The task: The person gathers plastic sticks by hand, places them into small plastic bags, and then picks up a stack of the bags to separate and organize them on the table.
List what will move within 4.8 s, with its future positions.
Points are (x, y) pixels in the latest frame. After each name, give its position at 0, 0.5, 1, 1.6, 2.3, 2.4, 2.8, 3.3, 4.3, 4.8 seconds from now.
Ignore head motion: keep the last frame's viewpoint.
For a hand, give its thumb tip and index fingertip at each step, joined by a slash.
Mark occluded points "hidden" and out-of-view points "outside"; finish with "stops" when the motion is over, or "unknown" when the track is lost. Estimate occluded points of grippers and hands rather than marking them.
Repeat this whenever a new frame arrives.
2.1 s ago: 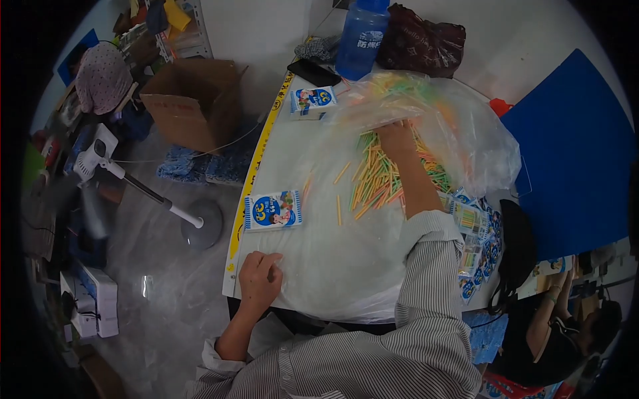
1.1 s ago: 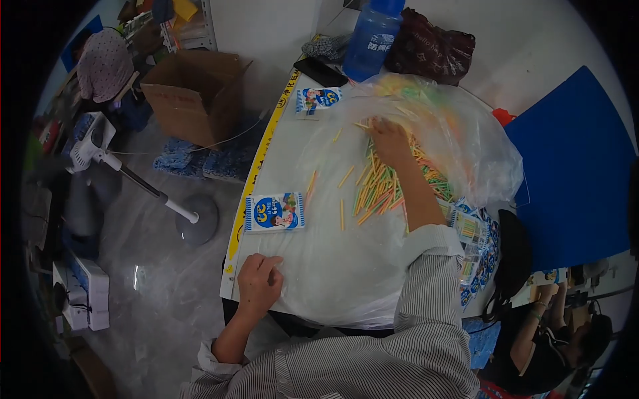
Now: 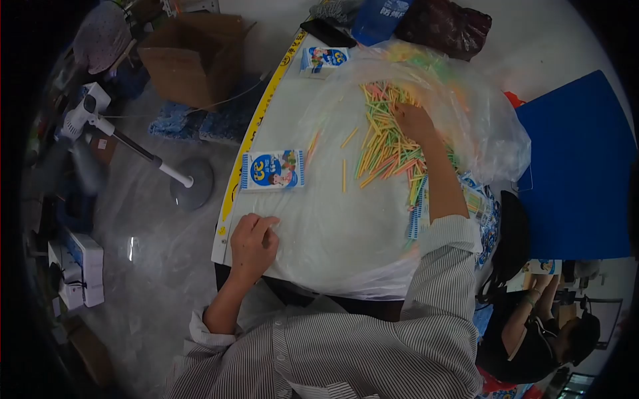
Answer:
stack of small blue-and-white bags: hidden hidden hidden hidden hidden hidden hidden hidden (484, 217) (444, 217)
left hand: (269, 232)/(274, 222) (266, 230)/(271, 220) (272, 221)/(272, 204) (270, 216)/(268, 206) (269, 186)/(279, 162) (271, 180)/(283, 158) (378, 250)/(389, 239) (415, 281)/(423, 274) (454, 220)/(453, 203) (425, 204)/(425, 179)
right hand: (396, 113)/(398, 108) (348, 279)/(346, 268) (375, 270)/(372, 264) (348, 285)/(351, 267) (337, 287)/(338, 272) (329, 283)/(330, 270) (473, 250)/(475, 245) (488, 211)/(489, 210) (509, 231)/(515, 226) (473, 246)/(475, 241)

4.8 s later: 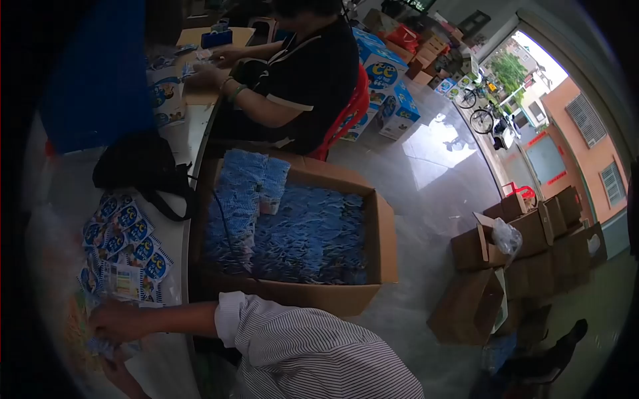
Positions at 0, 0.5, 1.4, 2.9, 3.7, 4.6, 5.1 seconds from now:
stack of small blue-and-white bags: (108, 347) (115, 359) (146, 364) (145, 386) outside (151, 389) (153, 391)
left hand: (111, 350)/(99, 342) (126, 356)/(122, 350) (157, 365)/(144, 359) (158, 391)/(145, 385) outside/(135, 396) (165, 392)/(148, 385) (175, 397)/(155, 388)
right hand: (106, 340)/(102, 333) (128, 352)/(121, 341) (147, 357)/(140, 354) (87, 311)/(85, 303) (103, 312)/(99, 304) (85, 280)/(78, 287) (120, 355)/(113, 355)

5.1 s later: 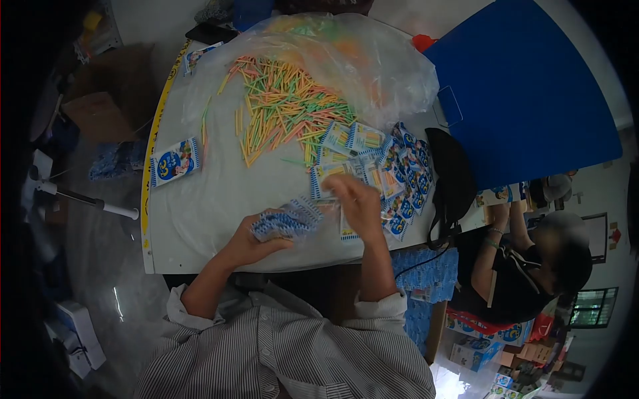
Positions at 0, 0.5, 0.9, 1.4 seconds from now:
stack of small blue-and-white bags: (286, 220) (264, 209) stops
left hand: (289, 254)/(292, 225) (275, 227)/(273, 208) (277, 230)/(276, 211) (276, 228)/(270, 205)
right hand: (334, 189)/(333, 177) (353, 158)/(357, 146) (352, 153)/(354, 143) (391, 166)/(397, 154)

